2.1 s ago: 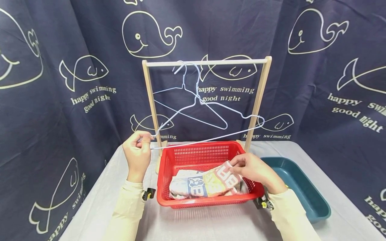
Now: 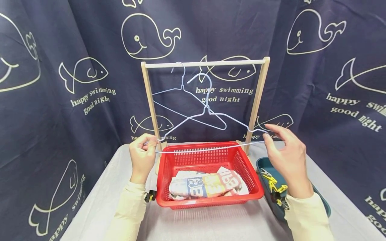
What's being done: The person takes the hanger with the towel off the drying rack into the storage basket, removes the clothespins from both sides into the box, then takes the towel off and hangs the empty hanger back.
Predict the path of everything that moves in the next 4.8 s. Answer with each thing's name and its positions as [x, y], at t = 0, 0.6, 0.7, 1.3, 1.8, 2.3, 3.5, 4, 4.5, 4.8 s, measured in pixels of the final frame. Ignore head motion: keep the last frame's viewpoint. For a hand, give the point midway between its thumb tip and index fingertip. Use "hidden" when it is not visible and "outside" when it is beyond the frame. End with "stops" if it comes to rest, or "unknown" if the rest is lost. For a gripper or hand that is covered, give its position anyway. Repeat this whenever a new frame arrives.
light blue wire hanger: [209, 130] [208, 130] [207, 130] [207, 129] [205, 129] [208, 129] [216, 129] [218, 128] [219, 127] [223, 127]
left hand: [160, 139] [159, 139] [159, 139] [158, 139] [157, 139] [160, 139] [167, 137] [166, 135] [157, 130] [153, 126]
right hand: [270, 129] [259, 131] [258, 131] [253, 131] [252, 132] [255, 131] [265, 131] [267, 130] [269, 130] [273, 131]

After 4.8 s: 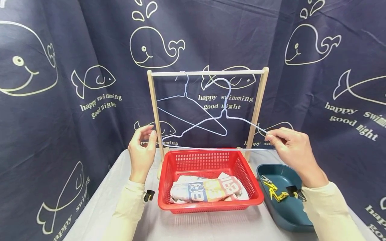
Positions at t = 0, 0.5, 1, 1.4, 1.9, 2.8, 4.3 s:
light blue wire hanger: [223, 132] [230, 129] [233, 129] [236, 128] [237, 127] [239, 121] [242, 116]
right hand: [272, 136] [279, 135] [284, 135] [287, 134] [291, 135] [292, 133] [296, 129]

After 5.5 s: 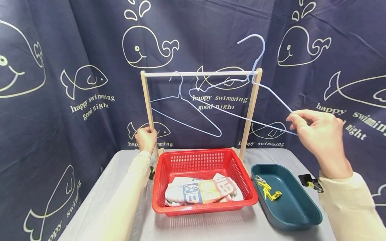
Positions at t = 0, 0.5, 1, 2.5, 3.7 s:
light blue wire hanger: [246, 99] [243, 101] [238, 102] [230, 113] [227, 113]
right hand: [296, 116] [289, 116] [283, 114] [267, 122] [261, 126]

